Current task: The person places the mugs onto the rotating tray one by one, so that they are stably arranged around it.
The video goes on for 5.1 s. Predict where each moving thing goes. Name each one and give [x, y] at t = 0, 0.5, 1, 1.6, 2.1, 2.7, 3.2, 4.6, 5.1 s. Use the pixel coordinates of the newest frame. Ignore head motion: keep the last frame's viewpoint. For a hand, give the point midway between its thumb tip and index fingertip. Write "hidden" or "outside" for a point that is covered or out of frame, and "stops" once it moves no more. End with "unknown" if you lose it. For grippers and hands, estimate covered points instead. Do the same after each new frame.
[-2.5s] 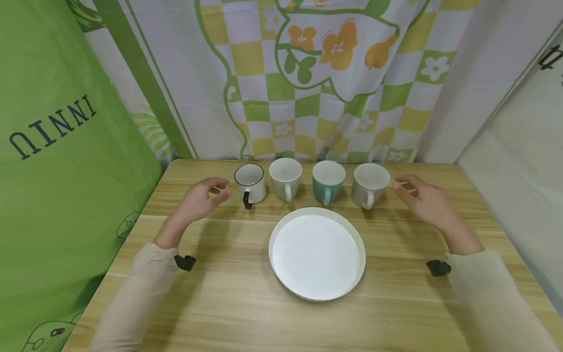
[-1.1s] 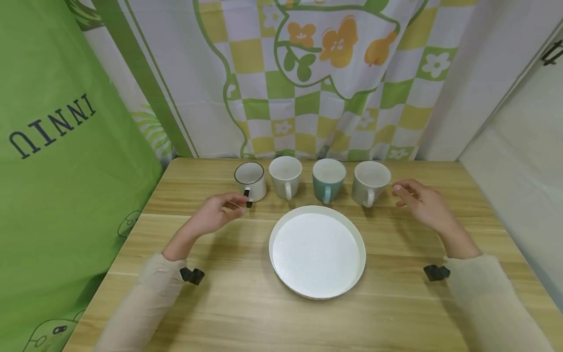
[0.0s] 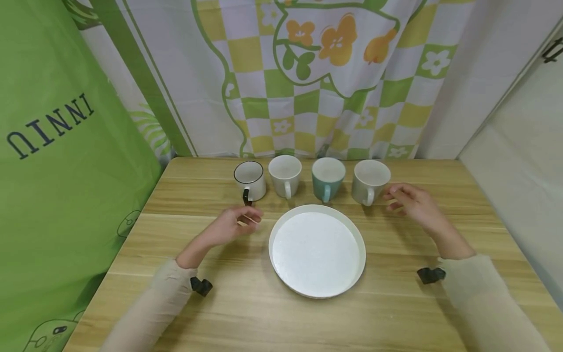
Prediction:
left hand: [264, 221] [267, 225] [271, 228] [275, 232] stops
right hand: [390, 190] [385, 192] [381, 194] [375, 195] [373, 196] [382, 194] stops

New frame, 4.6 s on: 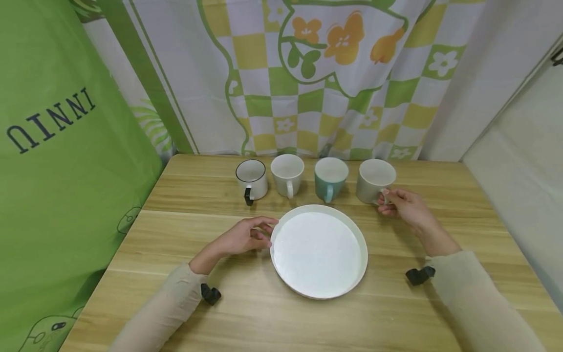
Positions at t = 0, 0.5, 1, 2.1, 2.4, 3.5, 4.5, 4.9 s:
large white mug: [376, 181] [376, 181] [378, 183] [373, 186] [368, 188] [338, 198] [305, 213] [297, 216]
right hand: [384, 195] [385, 195] [388, 198] [387, 206] [384, 209] [360, 220] [327, 231] [319, 232]

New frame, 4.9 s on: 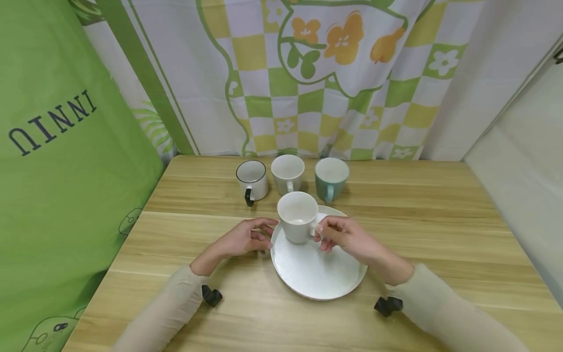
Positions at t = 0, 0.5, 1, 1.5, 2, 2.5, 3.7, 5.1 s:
right hand: [319, 233] [317, 236] [318, 231] [321, 222] [322, 212] [321, 208] [326, 200] [338, 196]

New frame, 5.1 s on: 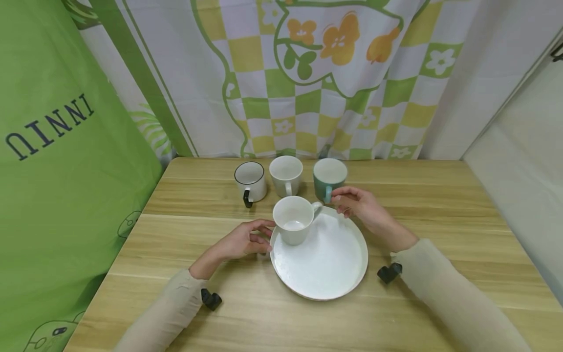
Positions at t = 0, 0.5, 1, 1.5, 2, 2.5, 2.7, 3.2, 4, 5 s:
teal mug: [330, 180] [330, 180] [330, 179] [332, 179] [333, 179] [333, 178] [334, 179] [333, 179] [335, 178] [345, 180]
right hand: [336, 197] [334, 196] [335, 197] [345, 195] [340, 194] [343, 191] [343, 190] [345, 190] [349, 191] [361, 197]

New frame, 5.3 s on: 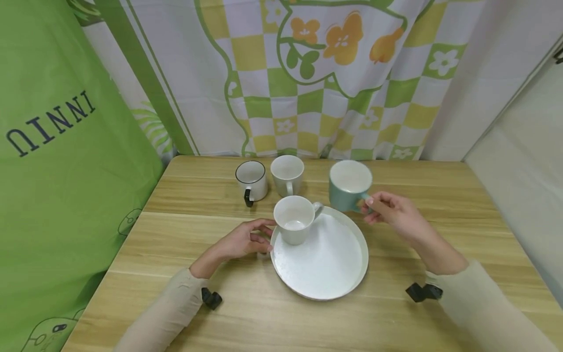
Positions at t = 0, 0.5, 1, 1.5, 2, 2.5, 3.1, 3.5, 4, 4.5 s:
teal mug: [349, 186] [351, 195] [348, 206] [344, 214] [341, 217] [339, 219] stops
right hand: [367, 204] [371, 216] [371, 227] [369, 234] [365, 237] [364, 239] [363, 234] [364, 229] [365, 226] [366, 223]

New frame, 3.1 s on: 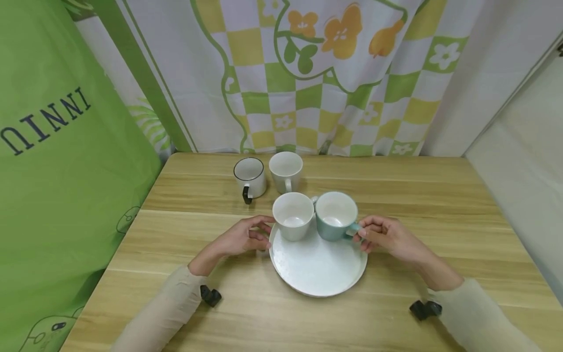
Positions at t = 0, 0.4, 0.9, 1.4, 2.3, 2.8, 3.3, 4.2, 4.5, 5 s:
left hand: [278, 233] [278, 233] [278, 233] [278, 233] [256, 204] [248, 198] [245, 194] [250, 190] [254, 192] [256, 191]
right hand: [362, 231] [363, 227] [364, 223] [365, 220] [367, 222] [370, 225] [369, 231] [366, 238] stops

